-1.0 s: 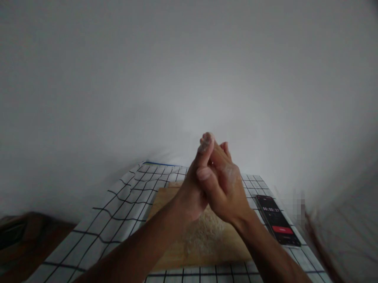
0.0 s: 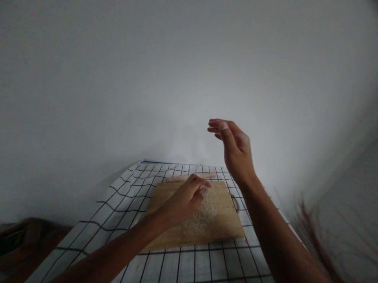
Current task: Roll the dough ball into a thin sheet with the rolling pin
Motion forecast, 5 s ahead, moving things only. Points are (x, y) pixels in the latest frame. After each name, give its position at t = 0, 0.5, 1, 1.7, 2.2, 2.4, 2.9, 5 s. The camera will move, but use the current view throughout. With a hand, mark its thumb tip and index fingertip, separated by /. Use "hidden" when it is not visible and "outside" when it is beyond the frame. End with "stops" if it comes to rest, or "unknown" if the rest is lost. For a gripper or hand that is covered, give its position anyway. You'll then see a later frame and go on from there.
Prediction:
pale piece of dough: (203, 192) (193, 205) (188, 201) (193, 202) (194, 201) (194, 201) (197, 201) (196, 204)
wooden rolling pin: (187, 178) (187, 178) (189, 180) (218, 166) (215, 181) (226, 177) (244, 171) (191, 202)
left hand: (207, 183)/(213, 184) (195, 212)/(202, 194) (185, 199)/(193, 184) (195, 209)/(201, 190) (195, 182)/(201, 182) (213, 181)/(217, 173) (205, 197)/(206, 191) (179, 191)/(184, 187)
right hand: (229, 125)/(214, 125) (210, 163)/(207, 161) (204, 180)/(203, 181) (221, 177)/(219, 180) (218, 192)/(222, 193) (224, 186)/(227, 191) (239, 177)/(237, 187) (207, 183)/(212, 190)

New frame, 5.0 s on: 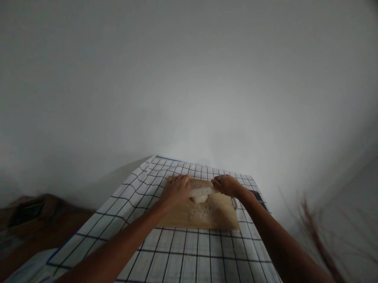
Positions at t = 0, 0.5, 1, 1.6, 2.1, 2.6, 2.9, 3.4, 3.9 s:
wooden rolling pin: (201, 191) (199, 198) (201, 196) (201, 204) (203, 202) (201, 201) (203, 201) (201, 201) (205, 204)
left hand: (188, 184)/(193, 181) (189, 188)/(193, 182) (189, 187)/(193, 184) (192, 194)/(196, 189) (194, 192)/(196, 184) (192, 193)/(193, 185) (195, 194)/(196, 185) (192, 194)/(194, 188) (196, 199)/(197, 187)
right hand: (213, 180)/(216, 186) (215, 189)/(217, 196) (215, 187)/(220, 198) (218, 200)/(219, 207) (218, 195)/(215, 195) (216, 191)/(215, 190) (218, 192)/(214, 189) (216, 189)/(213, 188) (221, 196)/(215, 191)

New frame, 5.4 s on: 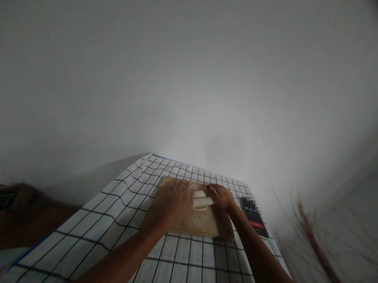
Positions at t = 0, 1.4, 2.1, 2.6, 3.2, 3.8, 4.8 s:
wooden rolling pin: (200, 202) (201, 209) (196, 210) (199, 202) (195, 209) (198, 204) (199, 205)
left hand: (190, 193)/(191, 185) (192, 196)/(193, 187) (186, 201)/(189, 196) (193, 182)/(197, 177) (188, 195)/(191, 191) (196, 185)/(200, 182) (207, 183)/(210, 182)
right hand: (212, 188)/(208, 188) (216, 203)/(211, 199) (214, 205)/(209, 202) (214, 204)/(210, 200) (207, 214)/(210, 202) (207, 211)/(209, 200) (209, 214)/(207, 206)

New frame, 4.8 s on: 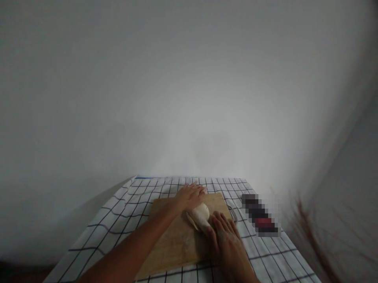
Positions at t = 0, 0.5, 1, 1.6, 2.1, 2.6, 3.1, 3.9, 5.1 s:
wooden rolling pin: (200, 220) (195, 227) (194, 220) (196, 218) (196, 224) (199, 214) (198, 225) (200, 215) (199, 210)
left hand: (203, 191)/(206, 189) (186, 207)/(192, 201) (181, 211)/(185, 204) (183, 212)/(186, 202) (184, 216)/(189, 205) (186, 209)/(188, 201) (188, 218)/(192, 202) (191, 209)/(191, 199) (190, 209)/(191, 197)
right hand: (211, 229)/(209, 218) (203, 239)/(206, 219) (209, 207)/(210, 205) (211, 202)/(207, 201) (214, 209)/(211, 209) (206, 194)/(202, 194) (216, 215)/(210, 209) (213, 203)/(208, 198) (210, 199)/(207, 199)

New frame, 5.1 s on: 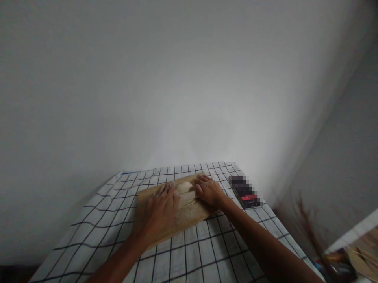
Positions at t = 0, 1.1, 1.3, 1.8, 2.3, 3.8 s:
pale piece of dough: (185, 193) (185, 193) (185, 193) (182, 208) (180, 213) (177, 205)
wooden rolling pin: (186, 197) (200, 190) (221, 162) (209, 168) (211, 171) (178, 221)
left hand: (176, 197)/(177, 186) (139, 189)/(148, 186) (171, 194)/(173, 191) (177, 208)/(175, 197) (194, 202)/(189, 201) (179, 205)/(190, 199)
right hand: (197, 186)/(195, 185) (214, 203)/(215, 202) (216, 177)/(217, 178) (207, 182)/(206, 183) (209, 180)/(209, 185) (193, 233)/(202, 233)

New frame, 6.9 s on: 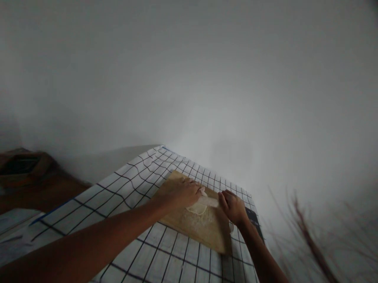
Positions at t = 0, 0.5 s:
wooden rolling pin: (209, 201) (207, 211)
right hand: (221, 194)/(221, 202) (221, 218)/(215, 209)

